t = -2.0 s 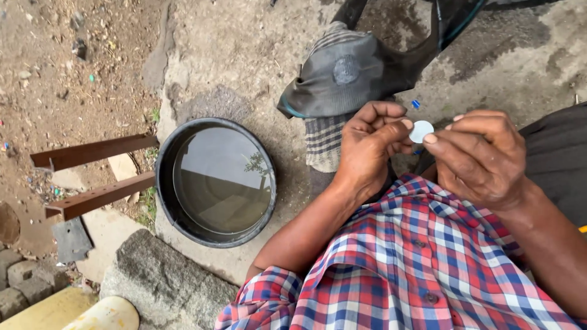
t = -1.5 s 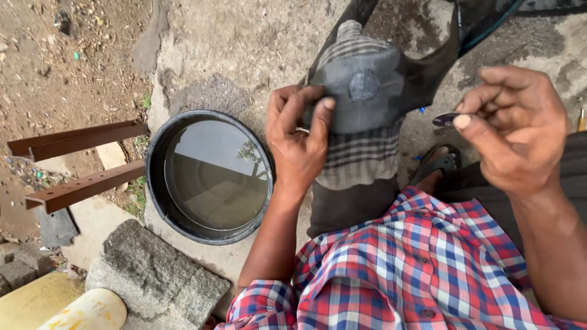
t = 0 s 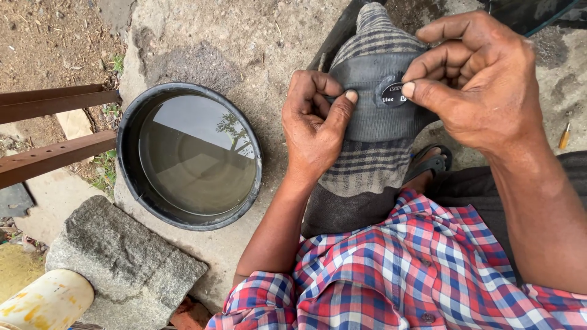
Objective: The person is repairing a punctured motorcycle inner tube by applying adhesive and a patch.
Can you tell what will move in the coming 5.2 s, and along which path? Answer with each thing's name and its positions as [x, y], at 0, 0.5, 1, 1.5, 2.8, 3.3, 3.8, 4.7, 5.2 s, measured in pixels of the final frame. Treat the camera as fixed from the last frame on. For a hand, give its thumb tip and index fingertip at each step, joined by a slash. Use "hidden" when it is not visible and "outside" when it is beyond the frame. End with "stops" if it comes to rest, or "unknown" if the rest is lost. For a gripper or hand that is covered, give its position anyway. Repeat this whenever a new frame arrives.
round rubber tube patch: [394, 93] [388, 91] [383, 88] [382, 88] [380, 80] [376, 83] [381, 83] [389, 83] [391, 85]
black inner tube with blue stripe: [376, 99] [375, 97] [378, 98] [378, 96] [382, 91] [381, 93] [382, 91] [388, 80] [388, 83]
left hand: [352, 96]/[338, 99] [351, 95]/[337, 98] [352, 92]/[336, 94] [350, 84]/[332, 84] [386, 124]/[349, 58] [387, 123]/[349, 55] [388, 124]/[352, 55] stops
right hand: [414, 77]/[425, 33] [408, 77]/[422, 36] [380, 94]/[395, 20] [391, 80]/[389, 35] [370, 67]/[390, 20] [367, 68]/outside [367, 78]/outside [379, 98]/[415, 7] [379, 99]/[419, 5]

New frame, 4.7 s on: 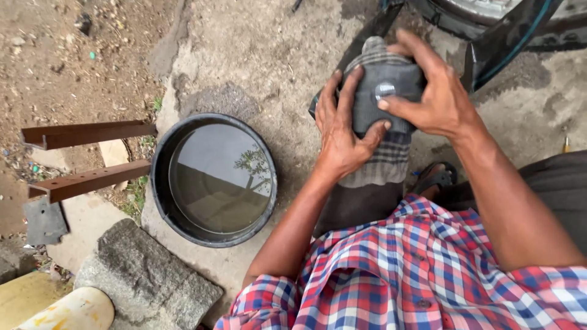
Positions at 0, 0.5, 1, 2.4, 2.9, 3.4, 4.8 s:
right hand: [378, 104]/[398, 35] [378, 103]/[401, 33] [383, 98]/[404, 33] [377, 88]/[395, 29] [382, 89]/[401, 32] [383, 93]/[402, 34] [377, 76]/[402, 19]

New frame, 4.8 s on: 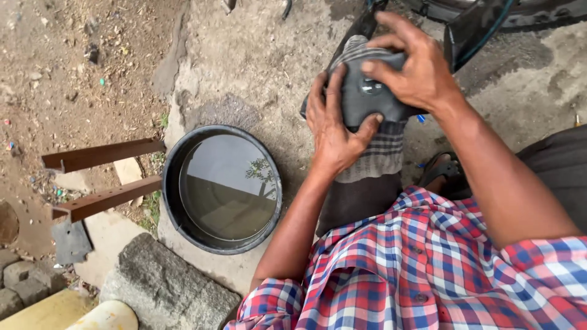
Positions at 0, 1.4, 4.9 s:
black inner tube with blue stripe: [374, 94] [384, 90] [504, 22]
left hand: [378, 120]/[339, 68] [313, 120]/[309, 97] outside
right hand: [364, 74]/[383, 16] [467, 58]/[458, 66] outside

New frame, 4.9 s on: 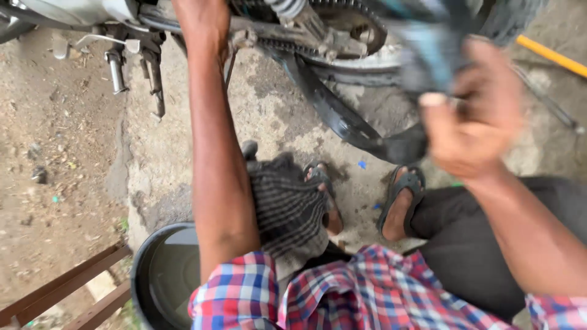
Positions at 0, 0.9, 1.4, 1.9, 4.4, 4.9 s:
black inner tube with blue stripe: [404, 138] [277, 91] [283, 94] [280, 91] [412, 139] [467, 142]
left hand: outside outside outside/[225, 8] outside [319, 96]/[305, 87] [368, 149]/[375, 133]
right hand: [441, 96]/[485, 54] [465, 72]/[473, 35] [503, 54]/[519, 56] outside/[564, 37] unknown

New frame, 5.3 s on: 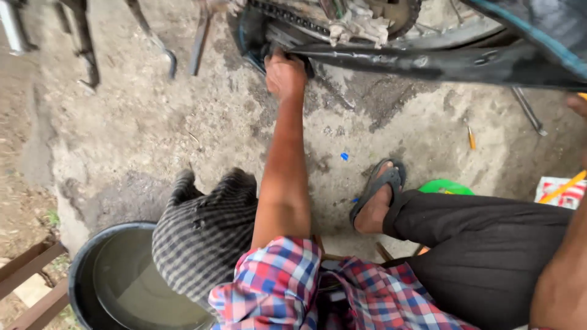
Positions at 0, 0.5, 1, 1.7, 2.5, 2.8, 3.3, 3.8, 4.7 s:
black inner tube with blue stripe: [440, 64] [418, 56] [438, 79] [388, 79] [482, 65] [490, 67] [487, 67] [368, 71] [426, 85]
left hand: [292, 59]/[284, 50] [285, 52]/[279, 51] [313, 68]/[298, 68] [311, 77]/[299, 77] [355, 88]/[354, 69] [360, 102]/[358, 69] [362, 101]/[358, 77] [365, 90]/[354, 77] [357, 91]/[355, 62]

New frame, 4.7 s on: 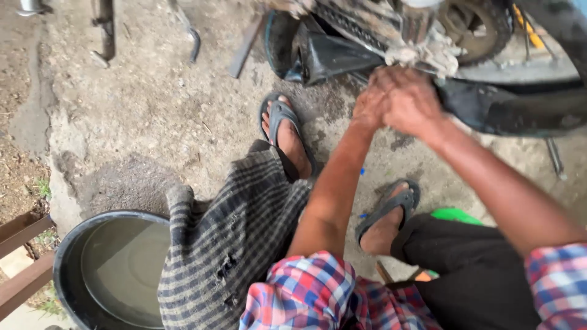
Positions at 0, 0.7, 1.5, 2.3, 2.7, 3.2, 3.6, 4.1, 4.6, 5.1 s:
black inner tube with blue stripe: [472, 103] [475, 106] [534, 86] [563, 69] [556, 59] [578, 50] [558, 46] [554, 50] [527, 36] outside
left hand: [390, 97]/[394, 64] [394, 110]/[395, 76] [393, 106]/[401, 76] [394, 98]/[404, 75] [397, 93]/[407, 76] [394, 89]/[404, 73] [392, 94]/[403, 71] [388, 91]/[398, 71] [381, 93]/[396, 64] [435, 90]/[422, 71]
right hand: [382, 92]/[387, 67] [386, 88]/[395, 68] [451, 94]/[444, 95] [477, 98]/[474, 92] [456, 108]/[471, 86] [485, 87]/[496, 87] [471, 97]/[495, 91] [443, 122]/[439, 93] [429, 111]/[437, 81] [449, 103]/[431, 104]

